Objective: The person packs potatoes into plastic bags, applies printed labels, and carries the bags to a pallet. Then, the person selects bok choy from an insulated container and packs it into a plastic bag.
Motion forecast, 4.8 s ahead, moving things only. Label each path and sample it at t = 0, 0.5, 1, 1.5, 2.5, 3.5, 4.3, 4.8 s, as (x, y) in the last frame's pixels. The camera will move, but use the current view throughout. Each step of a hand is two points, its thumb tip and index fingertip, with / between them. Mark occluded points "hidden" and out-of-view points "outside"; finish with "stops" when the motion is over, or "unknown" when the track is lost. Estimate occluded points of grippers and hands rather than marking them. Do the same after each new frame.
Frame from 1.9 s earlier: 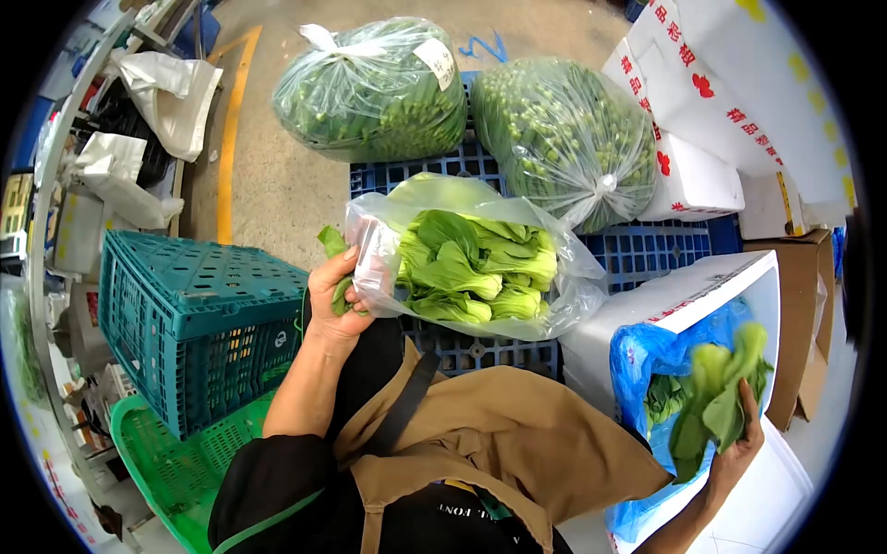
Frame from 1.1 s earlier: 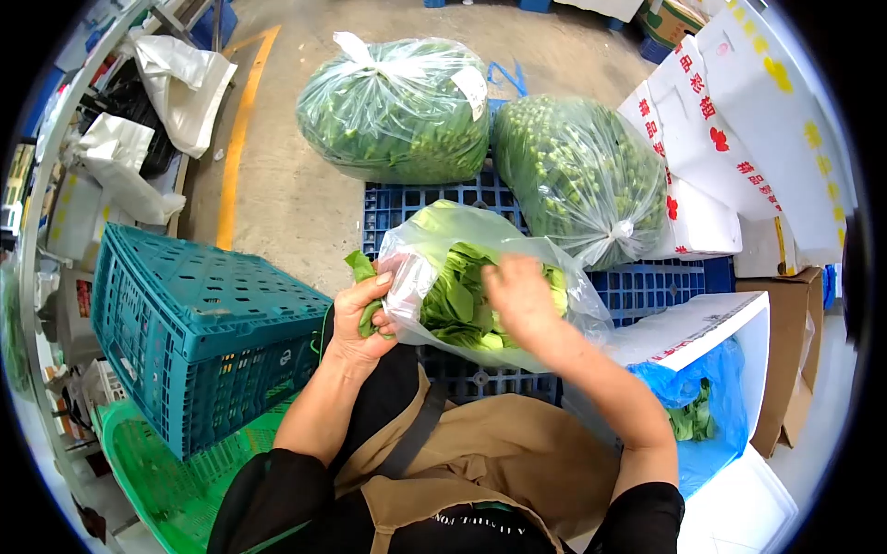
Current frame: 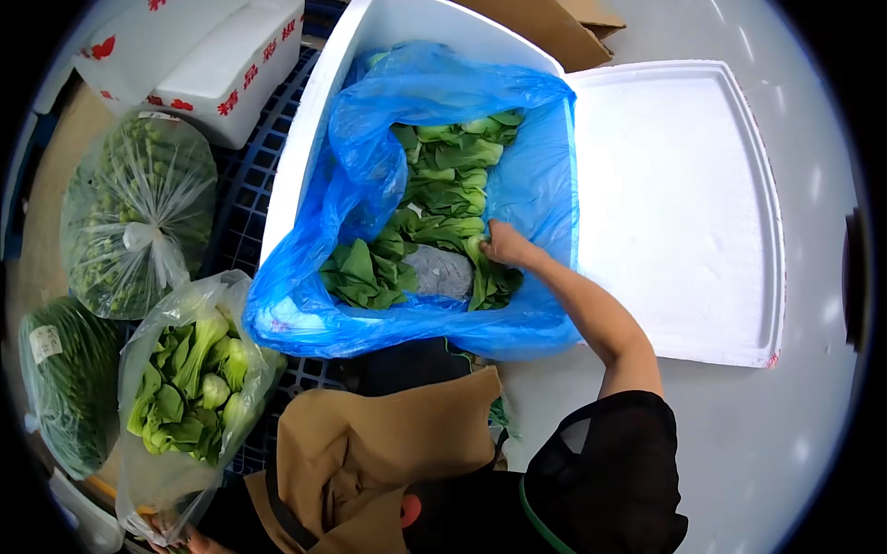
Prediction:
clear plastic bag of bok choy: (191, 395) (192, 395) (190, 395) (190, 398) (156, 467) (145, 481) (181, 417) (191, 398)
bunch of bok choy: (464, 233) (454, 227) (441, 218) (445, 225) (128, 414) (170, 420) (166, 424) hidden
left hand: (147, 532)/(140, 514) (147, 530)/(142, 515) (150, 531)/(153, 527) (151, 535)/(151, 525) (152, 529)/(147, 518) (155, 534)/(142, 517) (155, 528)/(160, 526) (149, 529)/(142, 517)
right hand: (480, 256)/(481, 228) (481, 220)/(489, 210) (456, 239)/(439, 197) (450, 240)/(443, 209) (174, 381)/(135, 307) (182, 415)/(141, 392) (184, 378)/(163, 373) (405, 185)/(406, 163)

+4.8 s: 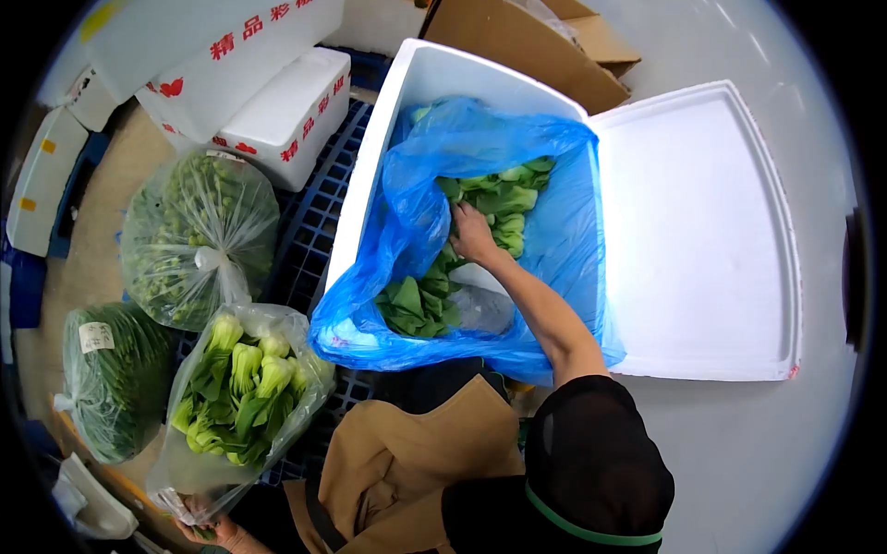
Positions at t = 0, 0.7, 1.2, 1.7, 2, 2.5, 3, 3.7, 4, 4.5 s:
clear plastic bag of bok choy: (243, 404) (241, 403) (241, 401) (240, 400) (235, 404) (229, 410) (194, 479) (184, 469) stops
bunch of bok choy: (450, 249) (429, 278) (425, 282) (430, 280) (436, 280) (545, 249) (208, 473) (191, 469) (201, 451) (218, 429)
right hand: (448, 230)/(449, 209) (411, 273)/(400, 259) (400, 269)/(393, 255) (409, 272)/(401, 257) (414, 267)/(406, 245) (558, 256)/(536, 214) (238, 482)/(184, 461) (220, 482)/(202, 478) (228, 495)/(207, 494) (242, 442)/(220, 429)

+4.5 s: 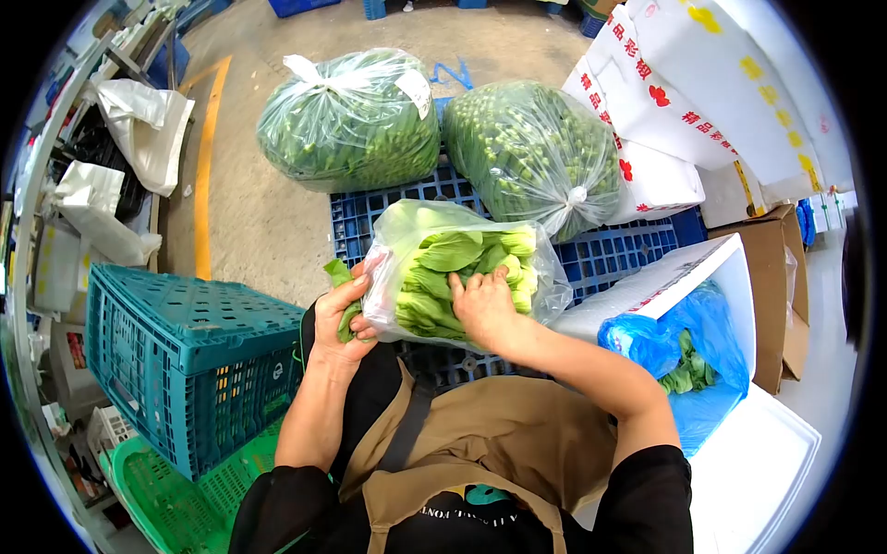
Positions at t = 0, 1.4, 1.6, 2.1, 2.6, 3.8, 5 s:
clear plastic bag of bok choy: (464, 274) (474, 296) (479, 310) (508, 327) (477, 318) (574, 368) (478, 314)
loose green leaves: (344, 296) (355, 300) (339, 300) (352, 277) (340, 322) (566, 317) (341, 229)
left hand: (361, 277)/(380, 254) (370, 278)/(378, 276) (344, 260)/(353, 269) (354, 240)/(364, 259) (357, 306)/(370, 288) (581, 276)/(583, 266) (343, 208)/(343, 232)
right hand: (471, 307)/(463, 279) (593, 262)/(586, 259) (632, 244)/(636, 255) (665, 255)/(670, 247) (491, 258)/(496, 255) (605, 331)/(624, 306) (641, 353)/(637, 347)

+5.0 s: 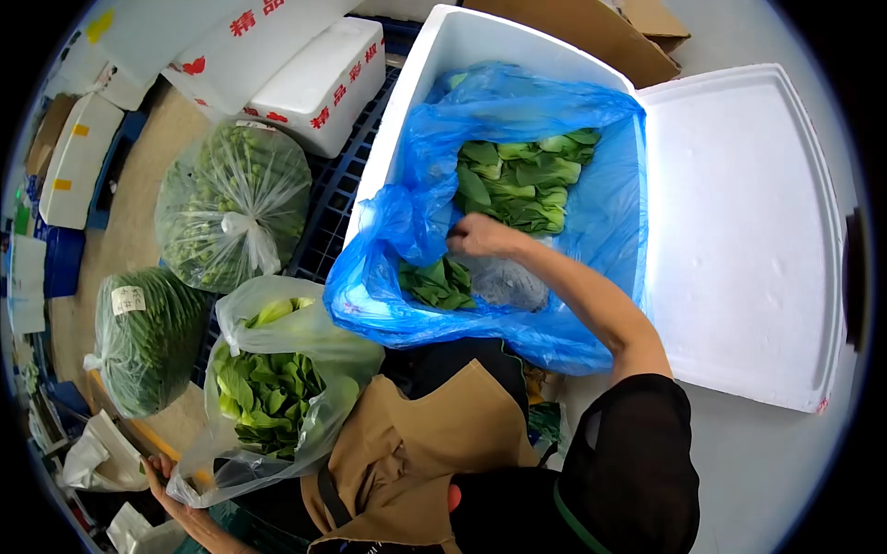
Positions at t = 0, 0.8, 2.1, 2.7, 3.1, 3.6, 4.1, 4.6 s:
clear plastic bag of bok choy: (277, 388) (258, 397) (197, 435) (251, 406) (269, 384) stops
loose green leaves: (152, 467) (179, 503) (199, 520) (210, 525) (214, 519) hidden hidden hidden
bunch of bok choy: (437, 281) (505, 243) (234, 387) hidden hidden hidden hidden hidden
bunch of bok choy: hidden hidden hidden hidden (440, 278) (456, 250) (473, 219) hidden
left hand: (141, 460)/(155, 465) (189, 497)/(189, 481) (207, 526)/(182, 472) (200, 520)/(197, 509) (193, 511)/(206, 518) (191, 507)/(206, 513) stops
right hand: (443, 238)/(442, 230) (555, 236)/(554, 216) (254, 350)/(224, 357) (242, 380)/(229, 379) (442, 228)/(437, 219) (394, 287)/(386, 274) (461, 202)/(455, 188) (415, 200)/(410, 172)

